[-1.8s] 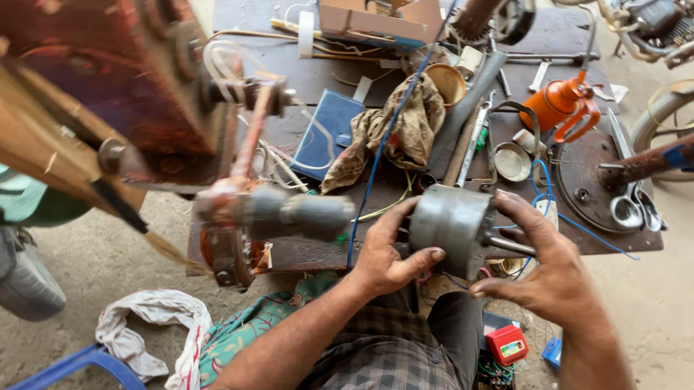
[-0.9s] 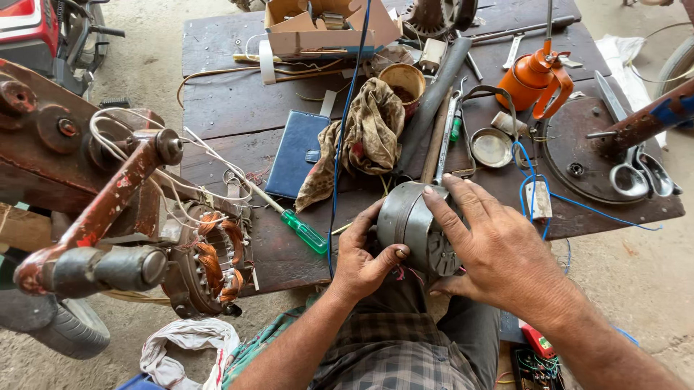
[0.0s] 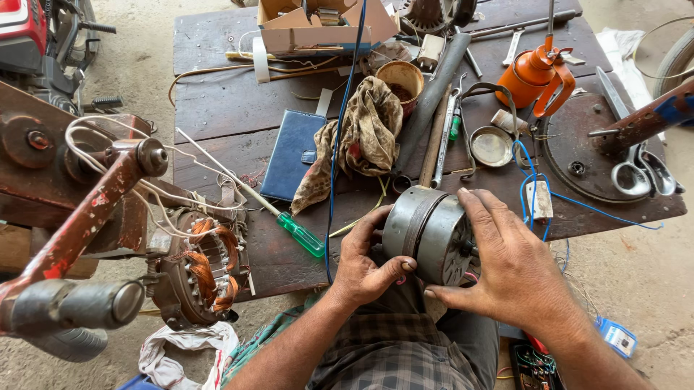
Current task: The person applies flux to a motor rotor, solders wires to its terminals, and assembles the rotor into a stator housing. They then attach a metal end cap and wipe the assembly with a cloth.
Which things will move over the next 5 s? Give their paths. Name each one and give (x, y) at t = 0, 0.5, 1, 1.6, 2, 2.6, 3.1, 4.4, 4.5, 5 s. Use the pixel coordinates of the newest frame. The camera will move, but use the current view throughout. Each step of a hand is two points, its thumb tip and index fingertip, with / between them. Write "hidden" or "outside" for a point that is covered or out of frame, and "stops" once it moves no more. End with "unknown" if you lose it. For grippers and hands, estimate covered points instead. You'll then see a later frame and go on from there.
grey cylindrical motor with shaft: (428, 234) (423, 231) (418, 228) (418, 219) (418, 219) (414, 215) (413, 214) (428, 256) (434, 264) (440, 255)
long steel ring spanner: (445, 136) (445, 136) (445, 136) (445, 136) (457, 131) (454, 132) (486, 209) (499, 193) stops
left hand: (413, 267)/(395, 207) (410, 264)/(395, 205) (425, 259)/(383, 193) (400, 230)/(383, 192) (398, 232)/(380, 192) (393, 225)/(380, 190) (394, 222)/(380, 189) (424, 298)/(384, 225) (430, 310)/(389, 235) (432, 298)/(408, 232)
right hand: (432, 291)/(466, 188) (426, 298)/(465, 186) (427, 284)/(452, 187) (512, 205)/(512, 198) (441, 174)/(458, 161) (452, 161)/(466, 160) (479, 264)/(500, 238) (515, 210)/(522, 194) (510, 242)/(506, 234) (471, 300)/(453, 301)

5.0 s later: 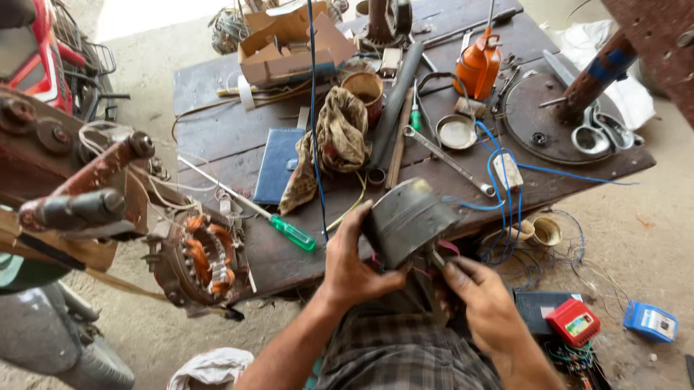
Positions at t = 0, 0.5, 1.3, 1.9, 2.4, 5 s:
grey cylindrical motor with shaft: (409, 222) (410, 208) (397, 206) (397, 206) (387, 197) (364, 206)
left hand: (404, 259)/(367, 197) (398, 245)/(378, 192) (401, 241)/(372, 182) (400, 241)/(368, 183) (394, 234)/(360, 176) (363, 235)/(320, 192)
right hand: (449, 263)/(436, 270) (433, 237)/(419, 246) (420, 239)/(418, 231) (420, 240)/(416, 232) (419, 236)/(418, 229) (381, 225)/(380, 220)

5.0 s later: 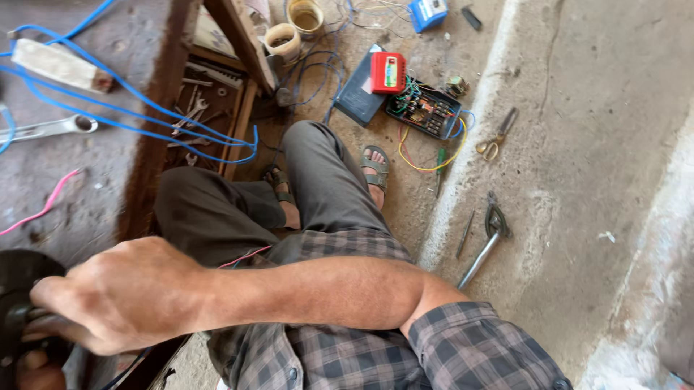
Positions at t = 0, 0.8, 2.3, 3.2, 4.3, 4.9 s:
grey cylindrical motor with shaft: (24, 314) outside (42, 296) (27, 311) (18, 299) outside
left hand: (89, 319)/outside (87, 325)/outside (40, 329)/(8, 293) (138, 332)/outside outside outside
right hand: (53, 324)/(63, 304) (90, 309)/(92, 282) (57, 286)/(50, 263) outside/(17, 233) outside/(3, 232) outside

